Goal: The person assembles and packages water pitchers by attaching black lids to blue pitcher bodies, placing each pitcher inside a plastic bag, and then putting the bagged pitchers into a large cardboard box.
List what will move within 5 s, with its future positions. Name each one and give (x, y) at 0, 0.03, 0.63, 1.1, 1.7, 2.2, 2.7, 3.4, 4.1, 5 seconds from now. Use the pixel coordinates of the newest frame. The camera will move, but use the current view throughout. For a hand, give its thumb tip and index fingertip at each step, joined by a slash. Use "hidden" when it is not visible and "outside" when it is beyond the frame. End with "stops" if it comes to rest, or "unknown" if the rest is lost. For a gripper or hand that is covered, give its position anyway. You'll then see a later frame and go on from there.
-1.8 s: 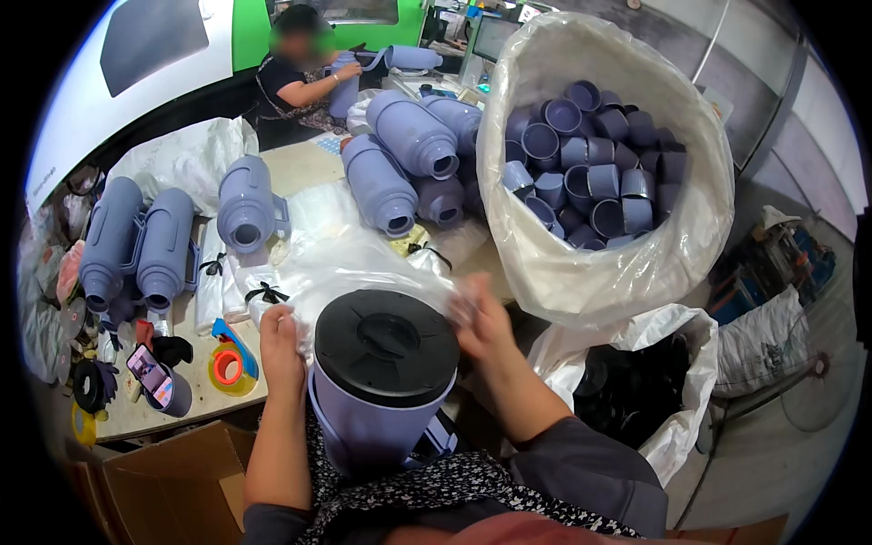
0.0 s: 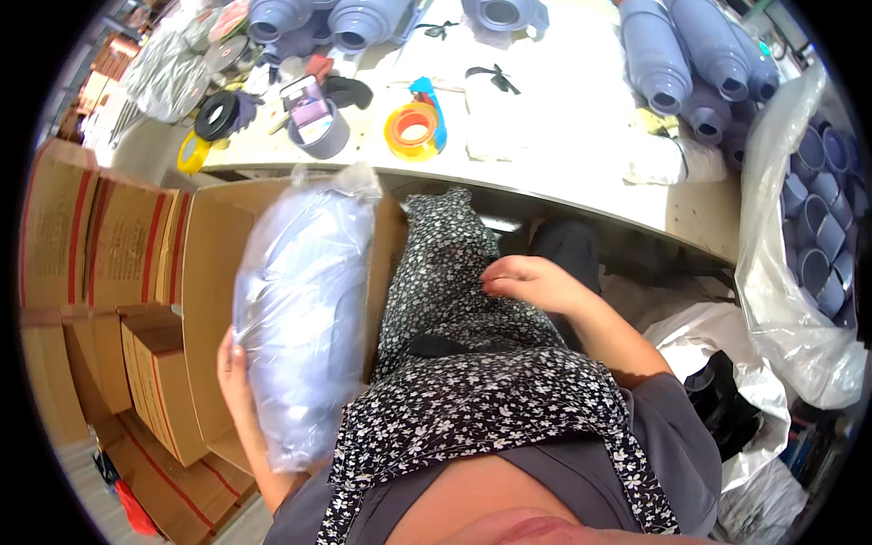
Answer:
blue pitcher with black lid: (307, 320) (309, 313) (330, 303) (344, 296) hidden hidden hidden hidden hidden hidden
clear plastic bag: (308, 300) (312, 292) (331, 290) (342, 289) hidden hidden hidden hidden hidden hidden
blue pitcher body: (501, 12) (501, 12) (501, 12) (501, 12) outside (482, 15) (558, 235) (516, 194) (565, 178) (559, 196)
blue cup cap: hidden hidden hidden hidden (821, 208) (631, 196) (640, 221) (653, 263) (570, 321) (503, 313)
left hand: (242, 338)/(238, 320) (253, 331)/(248, 316) (390, 280)/(382, 279) (330, 216)/(335, 210) (501, 10)/outside (413, 76)/(393, 73) (487, 218)/(470, 176) (460, 170)/(457, 157) (461, 175)/(473, 170) (501, 181)/(496, 168)
right hand: (497, 287)/(487, 279) (489, 290)/(480, 281) (713, 245)/(712, 238) (791, 202)/(794, 205) (817, 226)/(819, 226) (652, 237)/(650, 224) (628, 235)/(629, 223) (701, 293)/(703, 260) (578, 359)/(609, 307) (718, 420)/(713, 409)

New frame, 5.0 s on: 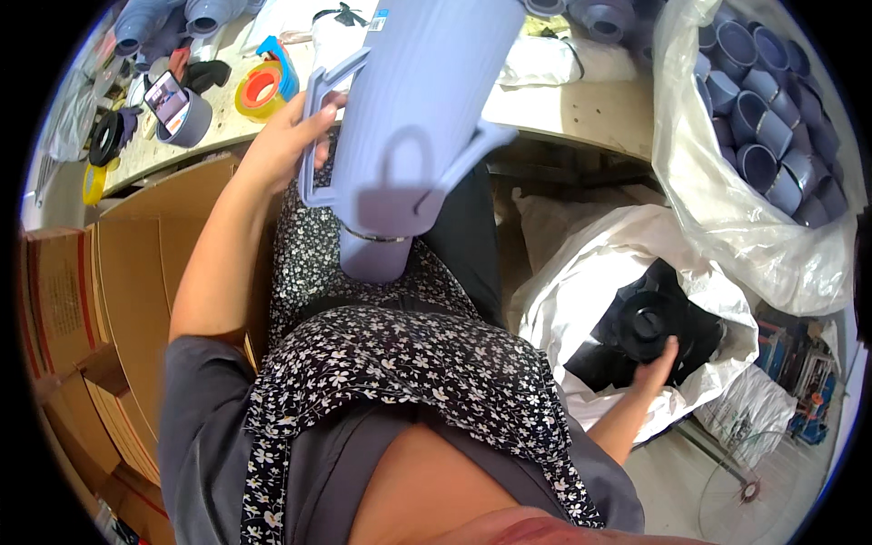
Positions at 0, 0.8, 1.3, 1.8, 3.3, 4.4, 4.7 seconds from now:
blue pitcher body: (409, 109) (500, 206) (489, 192) (494, 189) (434, 153) (437, 175) (456, 192)
blue cup cap: (375, 253) (349, 250) (348, 248) (347, 246) hidden hidden hidden
black round lid: (646, 324) (653, 163) (615, 164) (614, 142) (530, 57) (571, 153) (593, 177)
clear plastic bag: hidden hidden hidden hidden hidden (419, 46) (447, 42)
left hand: (337, 109)/(342, 99) (396, 225)/(416, 164) (399, 219)/(416, 172) (402, 228)/(403, 197) (430, 321)/(451, 274) (390, 103)/(444, 101) (410, 94)/(442, 97)
right hand: (672, 336)/(664, 324) (649, 240)/(677, 171) (628, 224)/(635, 169) (625, 196)/(630, 146) (623, 118)/(589, 80) (455, 35)/(460, 46) (502, 31)/(479, 42)

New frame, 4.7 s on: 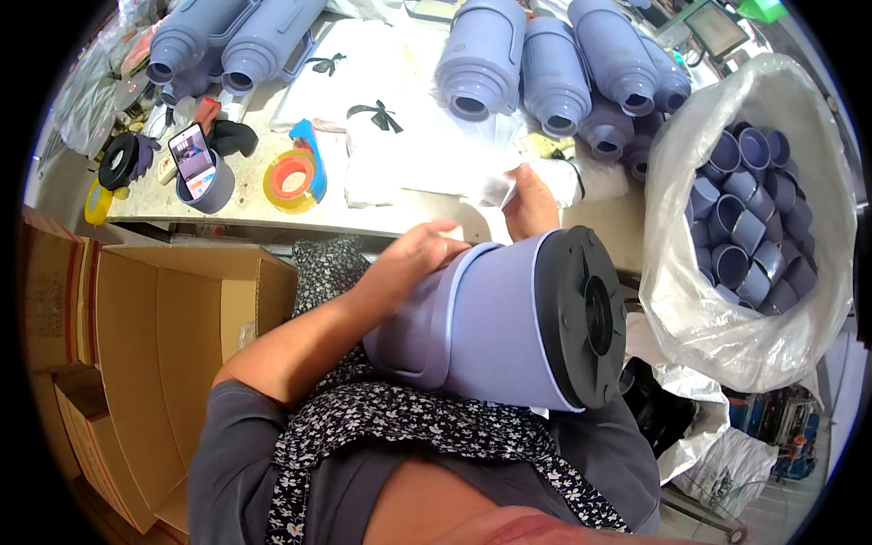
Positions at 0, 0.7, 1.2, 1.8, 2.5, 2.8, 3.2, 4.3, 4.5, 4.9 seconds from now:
blue pitcher body: (470, 324) (472, 320) (447, 249) (282, 326) (246, 343) (257, 315) (252, 309) hidden hidden hidden
blue cup cap: hidden hidden (399, 365) (236, 463) hidden hidden hidden hidden hidden hidden
black round lid: (586, 317) (571, 319) (505, 128) hidden hidden hidden hidden hidden hidden hidden
clear plastic bag: (470, 170) (587, 307) (461, 227) (297, 296) (248, 351) (255, 314) (251, 307) hidden hidden hidden
blue pitcher body: (481, 57) (481, 57) (481, 57) (481, 57) (481, 57) (481, 57) (481, 57) (368, 187) (399, 213) (408, 215)
blue cup cap: hidden hidden hidden hidden hidden hidden hidden hidden (769, 254) (760, 270)
left hand: (442, 236)/(463, 231) (455, 226)/(465, 223) (371, 300)/(366, 276) (203, 365)/(175, 316) (253, 305)/(254, 283) (294, 316)/(294, 304) (296, 310)/(295, 301) (318, 226)/(337, 223) (332, 241)/(339, 234) (334, 255)/(336, 245)
right hand: (520, 166)/(498, 173) (615, 390)/(600, 390) (435, 373)/(443, 361) (417, 348)/(403, 343) (432, 344)/(429, 338) (430, 322)/(428, 314) (493, 125)/(511, 119) (672, 245)/(677, 231) (746, 252)/(765, 253) (738, 285)/(764, 285)

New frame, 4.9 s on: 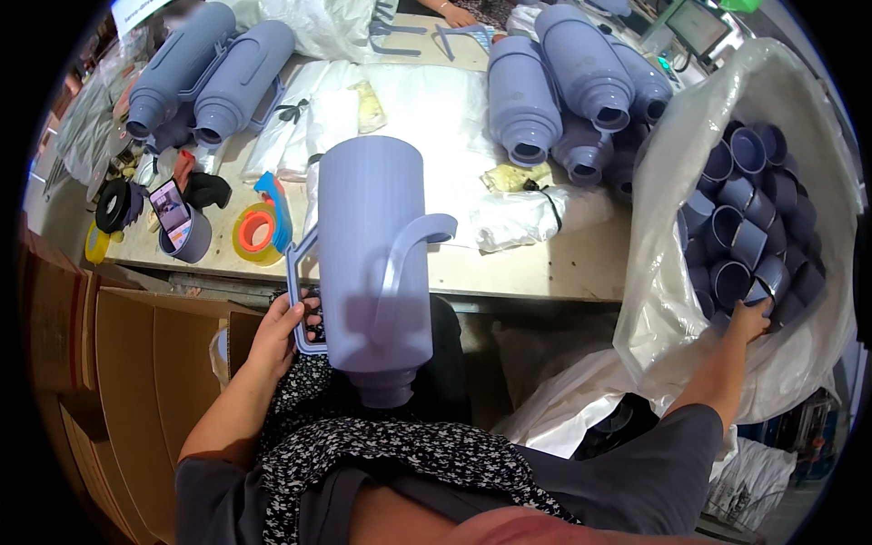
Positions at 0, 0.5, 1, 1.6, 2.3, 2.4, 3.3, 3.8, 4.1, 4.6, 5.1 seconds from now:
blue pitcher body: (375, 259) (378, 263) (362, 238) (417, 315) (429, 310) (429, 308) (422, 396) (416, 387) (412, 383) (430, 393) (424, 358)
blue cup cap: (766, 279) (711, 289) (374, 391) (350, 418) (355, 411) (356, 409) hidden hidden hidden hidden hidden
black round lid: hidden hidden hidden hidden hidden hidden (560, 367) (565, 334) (557, 331) (555, 308) (539, 280)
left hand: (299, 303)/(305, 292) (306, 290)/(324, 284) (283, 328)/(290, 285) (348, 352)/(350, 311) (350, 338)/(343, 290) (351, 336)/(345, 291) (351, 400)/(373, 352) (359, 375)/(370, 323) (360, 363)/(367, 321) (363, 405)/(369, 369) (369, 424)/(388, 396)
right hand: (743, 299)/(771, 295) (671, 329)/(722, 313) (412, 382)/(397, 373) (597, 421)/(599, 424) (614, 400)/(625, 402) (608, 403)/(617, 400) (549, 473)/(569, 404) (544, 434)/(581, 367) (541, 417)/(564, 358) (552, 376)/(562, 330) (586, 317)/(551, 308)

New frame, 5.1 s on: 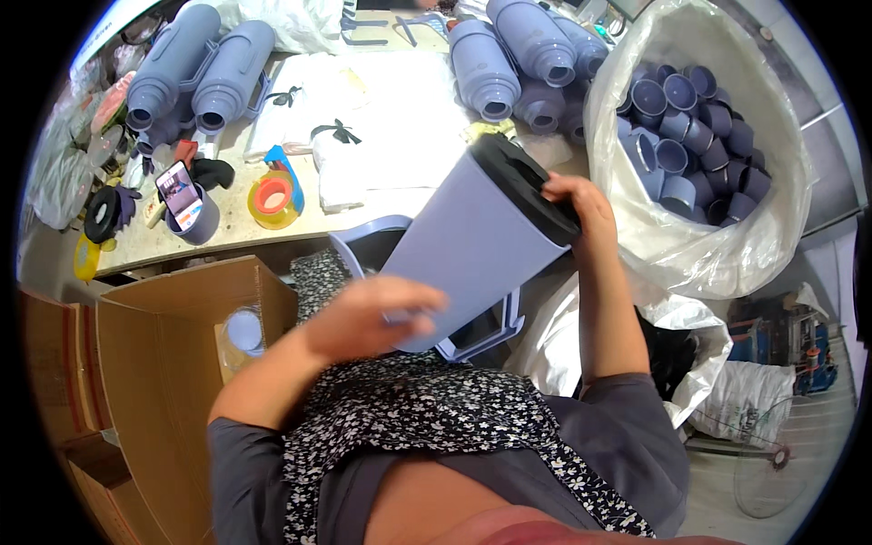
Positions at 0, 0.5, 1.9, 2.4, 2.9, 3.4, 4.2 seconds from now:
blue pitcher body: (456, 252) (454, 255) (428, 264) (448, 229) (448, 229) (387, 208) (185, 422)
black round lid: (527, 188) (522, 238) (537, 259) (507, 218) (507, 218) (395, 104) hidden
clear plastic bag: hidden hidden (419, 157) (544, 175) (438, 164) (393, 195) (187, 419)
left hand: (419, 325)/(432, 294) (381, 196)/(388, 170) (404, 247)/(419, 232) (411, 163)/(410, 164) (361, 223)/(367, 210) (407, 304)/(379, 248) (146, 423)/(142, 412)
right hand: (572, 187)/(546, 192) (572, 259)/(554, 259) (455, 128)/(448, 148) (580, 190)/(560, 187) (499, 287)/(501, 262) (404, 359)/(404, 358) (365, 300)/(357, 297)

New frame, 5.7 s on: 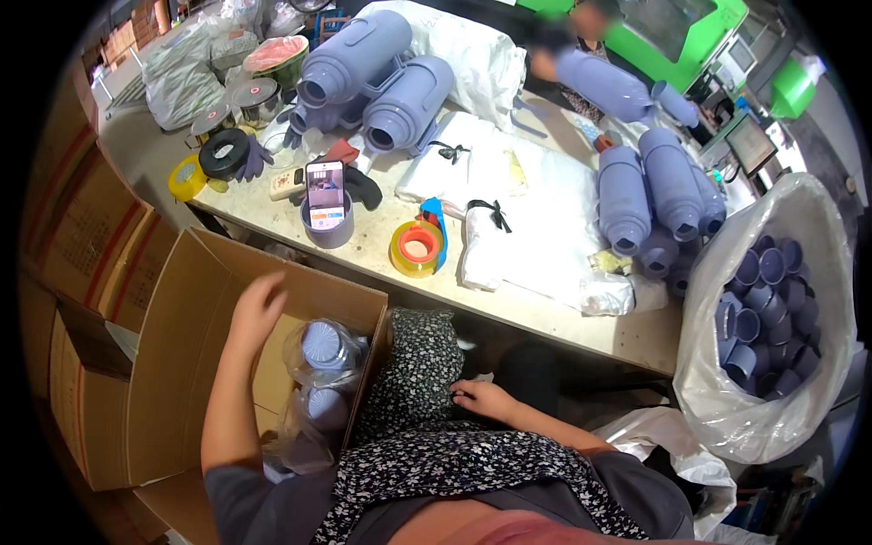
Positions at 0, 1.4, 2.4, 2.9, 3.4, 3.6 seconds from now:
blue pitcher body: (354, 57) (558, 235) (535, 332) (563, 303) (596, 372) (606, 378)
blue cup cap: hidden (732, 329) (726, 325) (581, 422) (492, 415) (496, 415)
left hand: (283, 297)/(282, 278) (435, 299)/(455, 305) (474, 319)/(469, 310) (487, 285)/(497, 294) (510, 380)/(521, 340) (512, 393)/(530, 350)
right hand: (457, 400)/(454, 390) (580, 339)/(566, 323) (719, 331)/(727, 327) (617, 420)/(606, 393) (621, 472)/(631, 469) (571, 511)/(580, 519)

